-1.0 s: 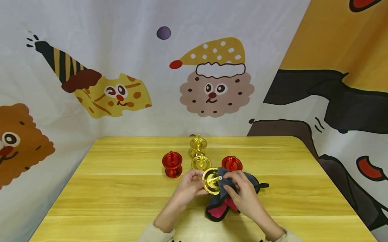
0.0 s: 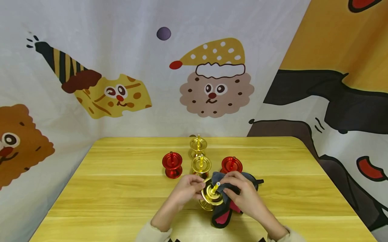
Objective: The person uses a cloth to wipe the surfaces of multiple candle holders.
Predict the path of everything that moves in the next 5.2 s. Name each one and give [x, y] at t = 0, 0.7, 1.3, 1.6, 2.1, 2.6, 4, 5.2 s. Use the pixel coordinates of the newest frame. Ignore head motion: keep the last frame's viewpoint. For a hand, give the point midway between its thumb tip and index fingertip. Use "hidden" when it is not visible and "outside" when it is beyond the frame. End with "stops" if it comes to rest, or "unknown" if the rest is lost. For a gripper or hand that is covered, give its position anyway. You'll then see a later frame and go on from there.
gold candle holder: [210, 196] [212, 196] [209, 191] [210, 192] [210, 186] [210, 189] [216, 183] [215, 183]
left hand: [208, 185] [210, 189] [207, 185] [207, 185] [207, 184] [203, 180] [214, 185] [213, 191]
right hand: [223, 189] [225, 193] [225, 192] [225, 191] [220, 197] [232, 186] [231, 183] [228, 186]

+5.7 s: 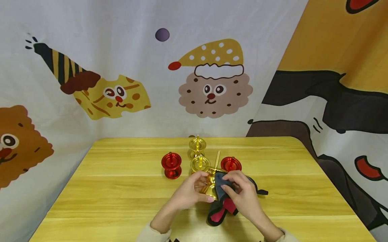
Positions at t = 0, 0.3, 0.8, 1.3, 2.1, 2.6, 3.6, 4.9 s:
gold candle holder: [211, 182] [213, 181] [213, 182] [210, 183] [211, 182] [212, 183] [207, 190] [202, 197]
gray and pink cloth: [227, 197] [228, 199] [228, 199] [225, 199] [226, 200] [226, 200] [226, 200] [243, 196]
left hand: [214, 188] [211, 186] [211, 187] [214, 189] [213, 186] [209, 186] [204, 181] [191, 170]
right hand: [223, 185] [226, 182] [226, 184] [222, 187] [224, 185] [225, 186] [233, 190] [264, 183]

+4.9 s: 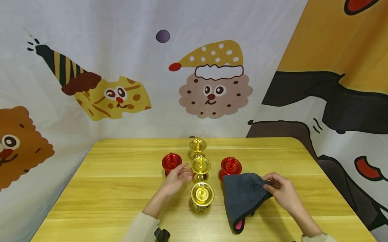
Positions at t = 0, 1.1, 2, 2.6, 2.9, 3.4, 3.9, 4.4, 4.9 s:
gold candle holder: [201, 169] [195, 167] [209, 166] [210, 170] stops
gray and pink cloth: [243, 196] [241, 196] [232, 187] [227, 188] [227, 189] [227, 190] [227, 191] [227, 190] [231, 190]
left hand: [191, 170] [190, 168] [205, 166] [208, 169] stops
right hand: [264, 184] [260, 185] [242, 163] [225, 170] [223, 171] [220, 173] [219, 174] [223, 173] [231, 169]

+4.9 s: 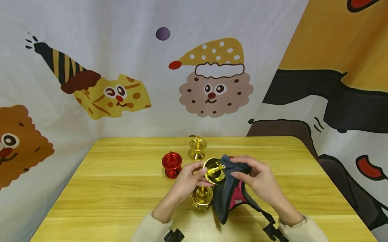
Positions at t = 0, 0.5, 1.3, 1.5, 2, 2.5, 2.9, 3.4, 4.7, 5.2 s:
gold candle holder: [212, 171] [212, 175] [213, 176] [214, 176] [212, 170] [212, 172] [213, 173] [212, 171] [212, 163] [213, 167]
right hand: [232, 169] [222, 172] [223, 175] [228, 174] [231, 171] [227, 178] [228, 173] [229, 173] [229, 169] [230, 170]

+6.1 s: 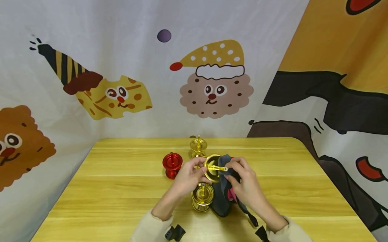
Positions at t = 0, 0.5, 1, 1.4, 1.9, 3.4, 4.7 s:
left hand: [209, 165] [206, 162] [207, 164] [208, 165] [203, 161] [214, 168] [216, 170]
right hand: [226, 173] [227, 172] [229, 171] [221, 176] [236, 165] [233, 167] [229, 173]

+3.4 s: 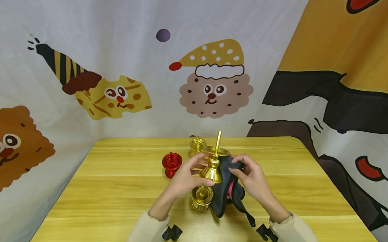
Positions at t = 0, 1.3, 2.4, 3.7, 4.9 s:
gold candle holder: [214, 165] [213, 165] [211, 168] [212, 172] [198, 161]
gray and pink cloth: [227, 184] [225, 186] [224, 187] [227, 188] [234, 189]
left hand: [214, 168] [215, 170] [214, 171] [209, 171] [197, 156]
right hand: [233, 167] [228, 173] [227, 175] [230, 176] [247, 174]

